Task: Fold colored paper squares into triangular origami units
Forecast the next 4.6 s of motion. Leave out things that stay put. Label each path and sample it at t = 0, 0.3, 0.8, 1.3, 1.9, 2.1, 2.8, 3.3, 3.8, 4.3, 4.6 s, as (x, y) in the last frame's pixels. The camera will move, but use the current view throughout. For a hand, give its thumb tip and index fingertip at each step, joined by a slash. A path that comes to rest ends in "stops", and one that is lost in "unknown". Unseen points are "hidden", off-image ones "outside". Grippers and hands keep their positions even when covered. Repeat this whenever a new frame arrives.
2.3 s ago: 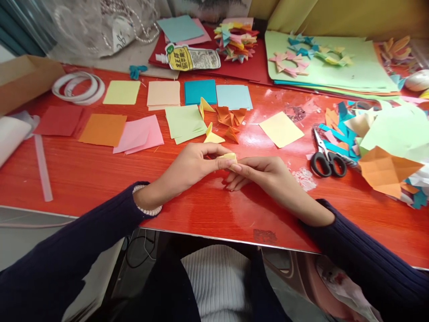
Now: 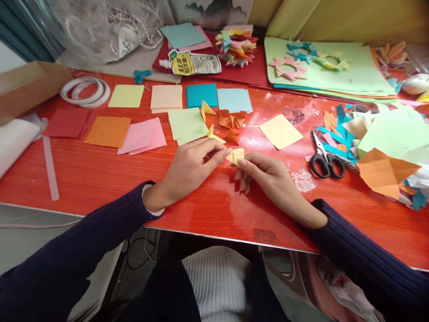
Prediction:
yellow origami unit: (236, 157) (236, 158) (235, 162) (235, 165) (237, 159) (237, 165) (235, 163) (238, 166) (239, 170) (238, 166) (236, 166)
left hand: (229, 152)/(226, 158) (230, 153)/(227, 158) (229, 156)/(227, 161) (230, 156)/(227, 165) (236, 158)/(234, 155) (235, 158)/(233, 159) (232, 157)/(237, 150) (231, 161)/(241, 153) (228, 171)/(241, 171) (233, 162)/(234, 167) (233, 158)/(231, 170)
right hand: (241, 160)/(236, 171) (239, 161)/(238, 174) (234, 169)/(232, 169) (233, 171)/(233, 170) (239, 163)/(236, 172) (243, 159)/(229, 165) (238, 166)/(236, 152) (238, 166)/(239, 173) (240, 165)/(231, 165) (237, 166)/(231, 153) (237, 167)/(233, 153)

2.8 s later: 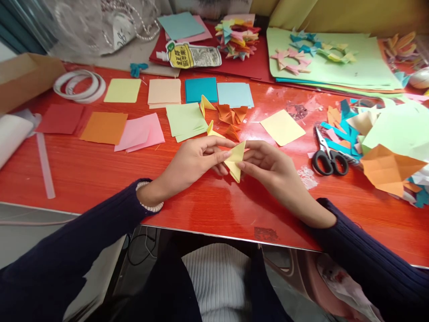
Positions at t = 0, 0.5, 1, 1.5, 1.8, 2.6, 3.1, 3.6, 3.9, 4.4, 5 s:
yellow origami unit: (236, 160) (238, 163) (240, 168) (239, 163) (237, 163) (230, 162) (232, 158) (236, 153) (237, 154) (234, 161) (228, 120)
left hand: (233, 154)/(237, 147) (231, 158)/(242, 150) (229, 168)/(242, 168) (233, 159)/(234, 164) (233, 155)/(232, 168) (236, 163)/(230, 170) (238, 163)/(226, 171) (237, 135)/(230, 150) (241, 143)/(227, 155) (240, 157)/(230, 161) (240, 140)/(235, 155)
right hand: (238, 163)/(237, 149) (239, 164)/(239, 170) (241, 163)/(231, 162) (238, 163)/(231, 150) (237, 164)/(233, 150) (229, 175)/(229, 182) (230, 173)/(230, 182) (238, 162)/(237, 172) (239, 165)/(237, 174) (237, 167)/(239, 179) (247, 162)/(239, 166)

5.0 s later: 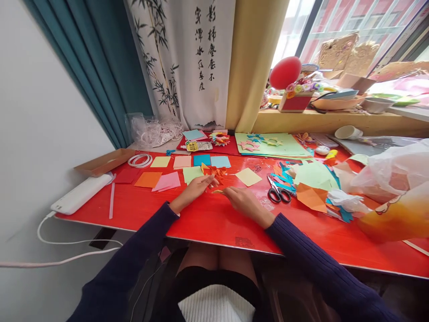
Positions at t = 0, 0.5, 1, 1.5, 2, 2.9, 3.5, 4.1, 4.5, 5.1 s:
yellow origami unit: (214, 172) (210, 157) (218, 138) (221, 121) (221, 120) (222, 117) (222, 115) (222, 118) stops
orange origami unit: (223, 173) (223, 173) (224, 171) (244, 104) (238, 111) (238, 113) (238, 116) (238, 113) (239, 113) (242, 114)
left hand: (218, 179)/(219, 189) (216, 159)/(211, 161) (222, 134)/(219, 134) (221, 114)/(224, 117) (220, 115)/(223, 112) (220, 114)/(225, 110) (219, 114)/(225, 107) (220, 115)/(226, 111) stops
right hand: (226, 193)/(224, 198) (225, 169)/(223, 164) (222, 172)/(222, 168) (243, 113)/(246, 104) (235, 120)/(238, 109) (235, 125)/(237, 109) (237, 127)/(235, 109) (237, 122)/(235, 110) (237, 119)/(235, 113) (236, 122)/(238, 119)

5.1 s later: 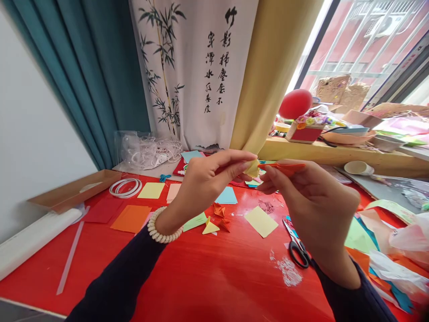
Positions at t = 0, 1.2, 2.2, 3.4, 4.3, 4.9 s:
orange origami unit: (283, 167) (277, 167) (265, 171) (261, 167) (262, 173) (259, 172)
left hand: (248, 166)/(257, 159) (249, 163)/(256, 158) (246, 165)/(245, 165) (244, 169)/(247, 168) (249, 173)/(249, 170) (250, 175)/(251, 173)
right hand: (269, 174)/(271, 169) (268, 173)/(265, 166) (264, 179)/(253, 159) (269, 175)/(260, 171) (267, 174)/(251, 164) (262, 180)/(262, 180)

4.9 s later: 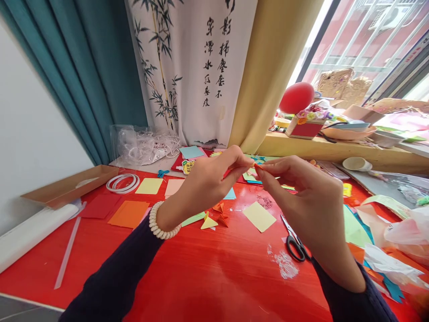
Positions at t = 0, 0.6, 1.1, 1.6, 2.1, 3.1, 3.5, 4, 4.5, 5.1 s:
yellow origami unit: hidden hidden hidden (250, 173) (251, 167) (250, 170) (249, 171) (248, 174) (246, 165) (248, 169)
orange origami unit: (259, 166) (257, 173) (262, 170) (267, 166) (273, 163) (275, 168) (274, 171) (274, 169) (273, 165) (269, 171)
left hand: (249, 169)/(250, 168) (248, 171)/(251, 172) (249, 173)/(255, 176) (250, 173)/(258, 171) (253, 167)/(255, 163) (252, 168)/(253, 167) (251, 168)/(254, 168) (251, 166)/(253, 164) (254, 171)/(256, 160) (255, 173)/(260, 170)
right hand: (262, 175)/(261, 175) (265, 175)/(259, 177) (260, 181)/(256, 182) (263, 171)/(263, 174) (268, 166)/(260, 160) (265, 172)/(260, 179) (261, 173)/(260, 187) (260, 169)/(265, 189) (263, 167)/(258, 174) (268, 175)/(258, 177)

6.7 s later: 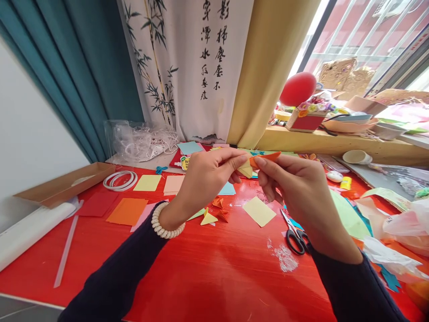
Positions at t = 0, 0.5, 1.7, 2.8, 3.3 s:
yellow origami unit: (245, 167) (245, 163) (247, 166) (244, 160) (251, 156)
left hand: (251, 157)/(252, 162) (255, 158)/(253, 157) (253, 160)/(256, 162) (252, 165)/(261, 155) (251, 154)/(257, 153)
right hand: (258, 159)/(261, 184) (260, 158)/(263, 176) (261, 156)/(261, 168) (275, 160)/(265, 156) (266, 165)/(266, 153)

